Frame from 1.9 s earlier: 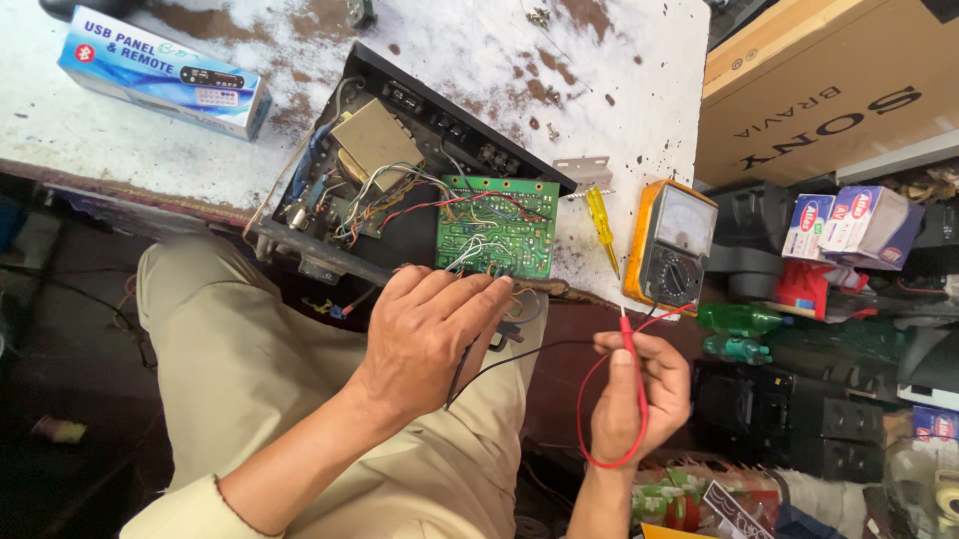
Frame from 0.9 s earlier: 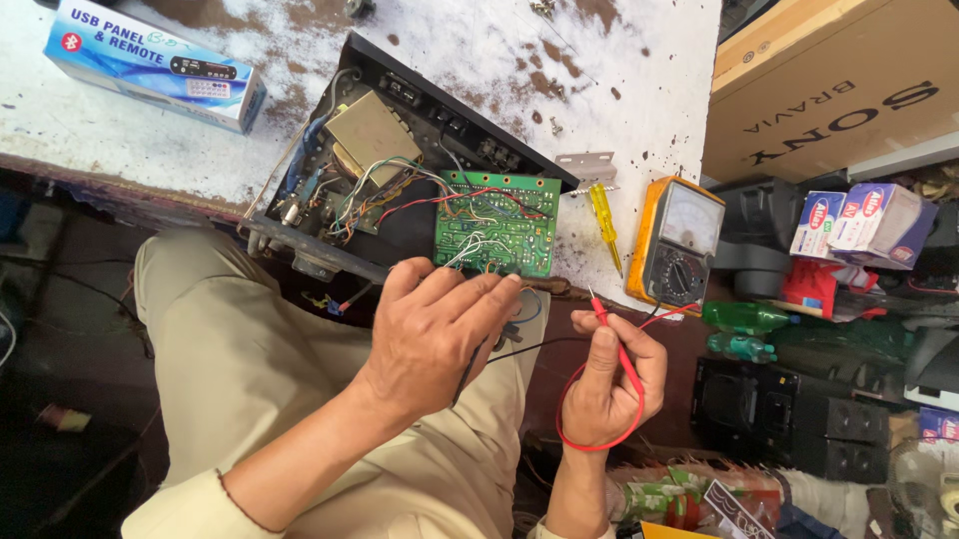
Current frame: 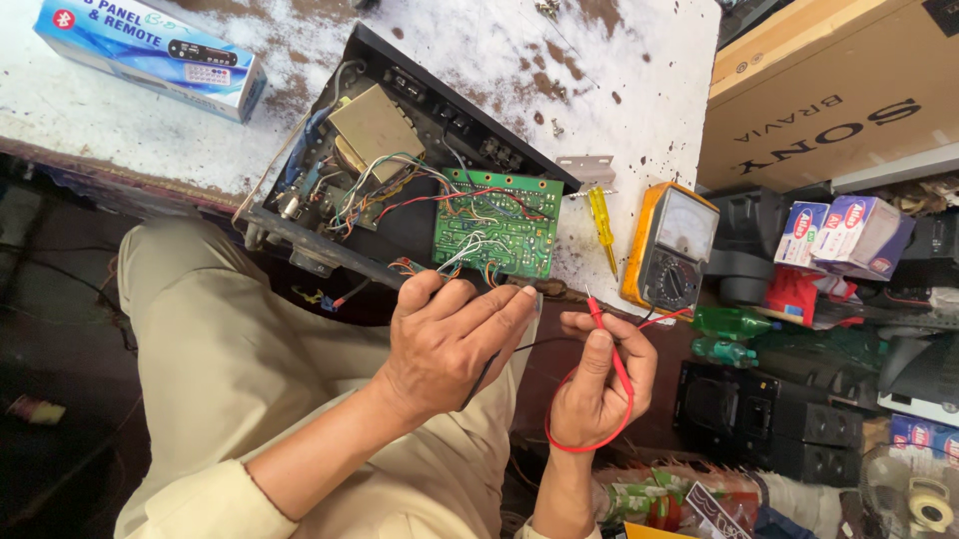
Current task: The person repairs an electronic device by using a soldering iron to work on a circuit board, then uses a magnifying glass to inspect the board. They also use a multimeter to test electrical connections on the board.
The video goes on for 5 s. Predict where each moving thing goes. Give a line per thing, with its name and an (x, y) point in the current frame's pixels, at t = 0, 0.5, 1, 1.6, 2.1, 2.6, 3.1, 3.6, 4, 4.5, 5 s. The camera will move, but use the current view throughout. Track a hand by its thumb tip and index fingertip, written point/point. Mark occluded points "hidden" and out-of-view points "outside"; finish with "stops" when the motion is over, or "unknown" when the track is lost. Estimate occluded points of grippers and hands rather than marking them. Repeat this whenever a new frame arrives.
red multimeter probe: (605, 332) (601, 331) (608, 312) (589, 296) (597, 294) (598, 292) (578, 293) (572, 289) (568, 286) (568, 287) (552, 291)
right hand: (603, 334)/(609, 320) (598, 332)/(605, 317) (603, 314)/(609, 295) (590, 295)/(584, 282) (599, 293)/(594, 278) (599, 290)/(595, 277) (573, 280)/(572, 276) (563, 276)/(564, 273) (559, 274)/(562, 270) (555, 273)/(559, 270) (543, 277)/(549, 272)

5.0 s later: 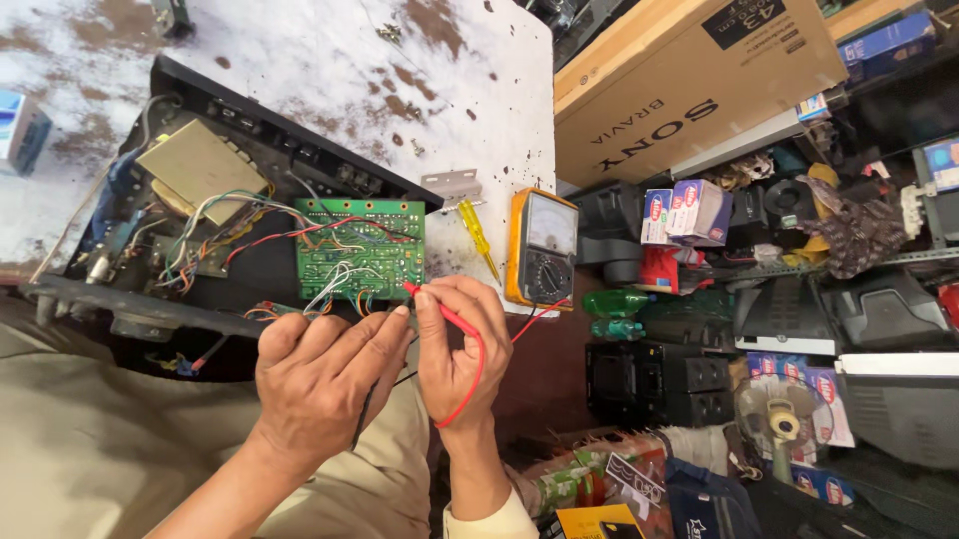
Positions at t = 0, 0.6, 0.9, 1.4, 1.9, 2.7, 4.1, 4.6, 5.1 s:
red multimeter probe: (437, 307) (473, 303) (471, 302) (470, 309) (471, 303) (463, 313) (447, 317) stops
right hand: (426, 295)/(432, 288) (469, 297)/(461, 285) (467, 296)/(460, 285) (464, 297)/(457, 291) (468, 297)/(461, 285) (459, 306)/(452, 298) (439, 308)/(432, 304) stops

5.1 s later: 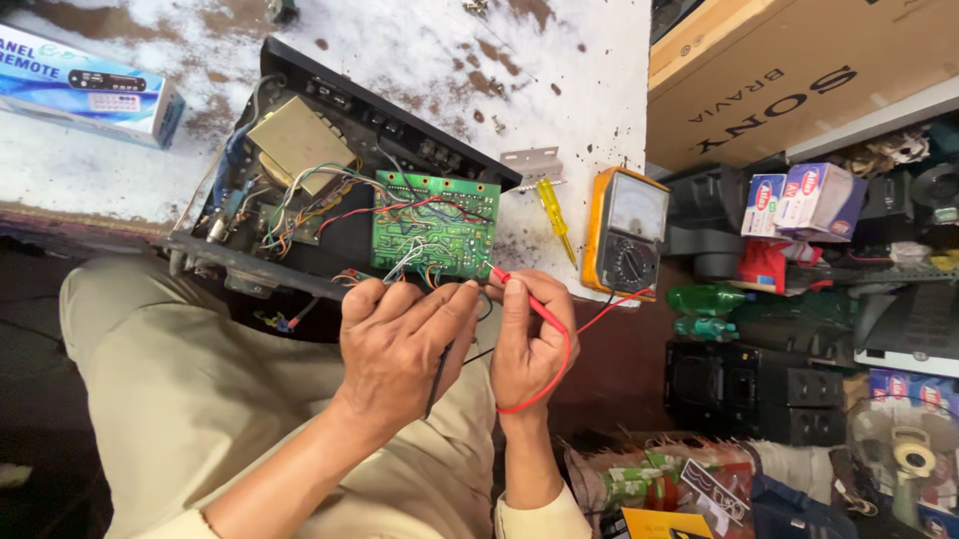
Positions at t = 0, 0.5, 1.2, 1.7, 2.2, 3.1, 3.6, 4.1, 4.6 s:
red multimeter probe: (524, 295) (574, 302) (650, 279) (555, 300) (522, 295) (513, 294) stops
right hand: (516, 284)/(509, 278) (577, 294)/(573, 278) (632, 263)/(636, 254) (546, 296)/(554, 279) (513, 284)/(509, 274) (502, 282)/(500, 271) (496, 281)/(495, 271) (495, 276)/(493, 268) (504, 280)/(503, 268)

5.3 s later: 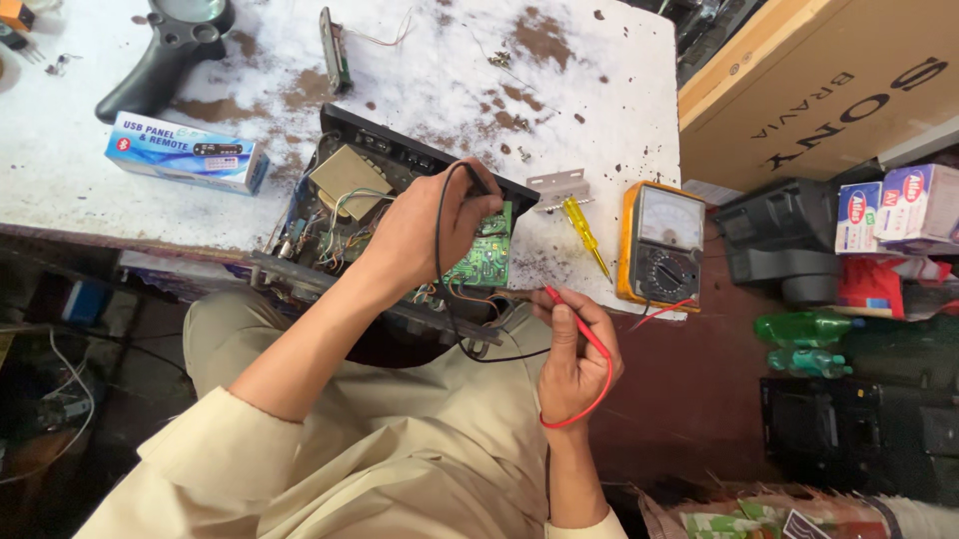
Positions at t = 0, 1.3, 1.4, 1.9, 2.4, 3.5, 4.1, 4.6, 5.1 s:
red multimeter probe: (572, 314) (559, 316) (559, 316) (559, 317) (544, 311) (528, 311) stops
right hand: (563, 308)/(561, 291) (550, 310)/(551, 295) (550, 310)/(551, 295) (550, 312)/(549, 294) (537, 304)/(536, 292) (521, 302)/(523, 295) (532, 301)/(531, 292) (527, 299)/(527, 289) (523, 300)/(522, 290)

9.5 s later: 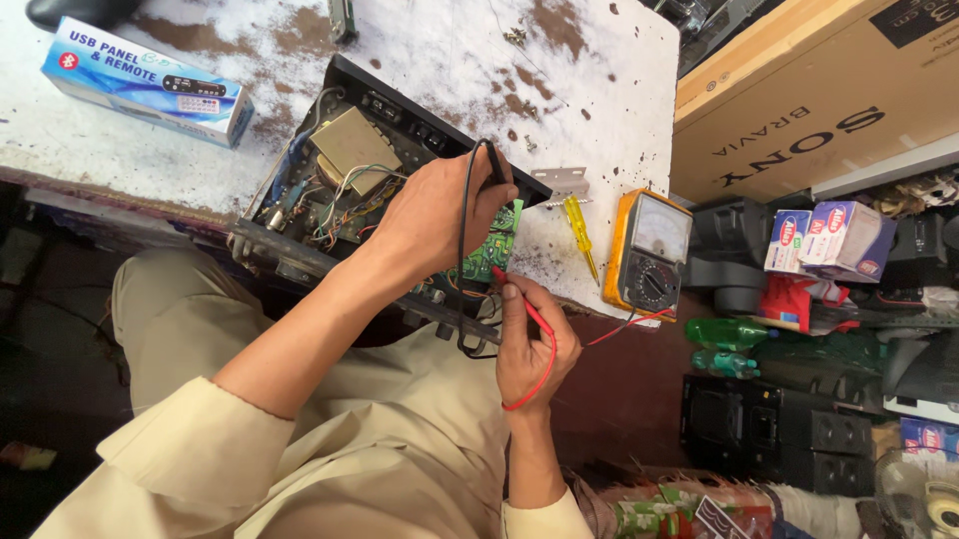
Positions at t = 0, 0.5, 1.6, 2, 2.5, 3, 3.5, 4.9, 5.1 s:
red multimeter probe: (518, 295) (519, 295) (519, 290) (518, 290) (519, 298) (516, 299) (506, 299) (498, 298) (490, 299)
black multimeter probe: (496, 165) (496, 165) (496, 164) (496, 164) (496, 162) (489, 166) (475, 167) (398, 135) (371, 128)
green and brown circuit board: (487, 244) (487, 244) (487, 244) (487, 244) (487, 244) (487, 244) (487, 244) (436, 237) (425, 234)
left hand: (510, 192)/(498, 186) (508, 193)/(498, 187) (510, 192)/(498, 186) (509, 192)/(499, 186) (509, 192)/(499, 185) (502, 194)/(489, 187) (492, 191)/(481, 185) (385, 118)/(401, 127) (363, 111)/(381, 123)
right hand: (513, 288)/(514, 277) (511, 286)/(513, 277) (511, 282)/(515, 271) (512, 282)/(517, 271) (514, 288)/(514, 278) (510, 289)/(510, 277) (500, 287)/(501, 278) (458, 317)/(472, 304) (449, 314)/(462, 301)

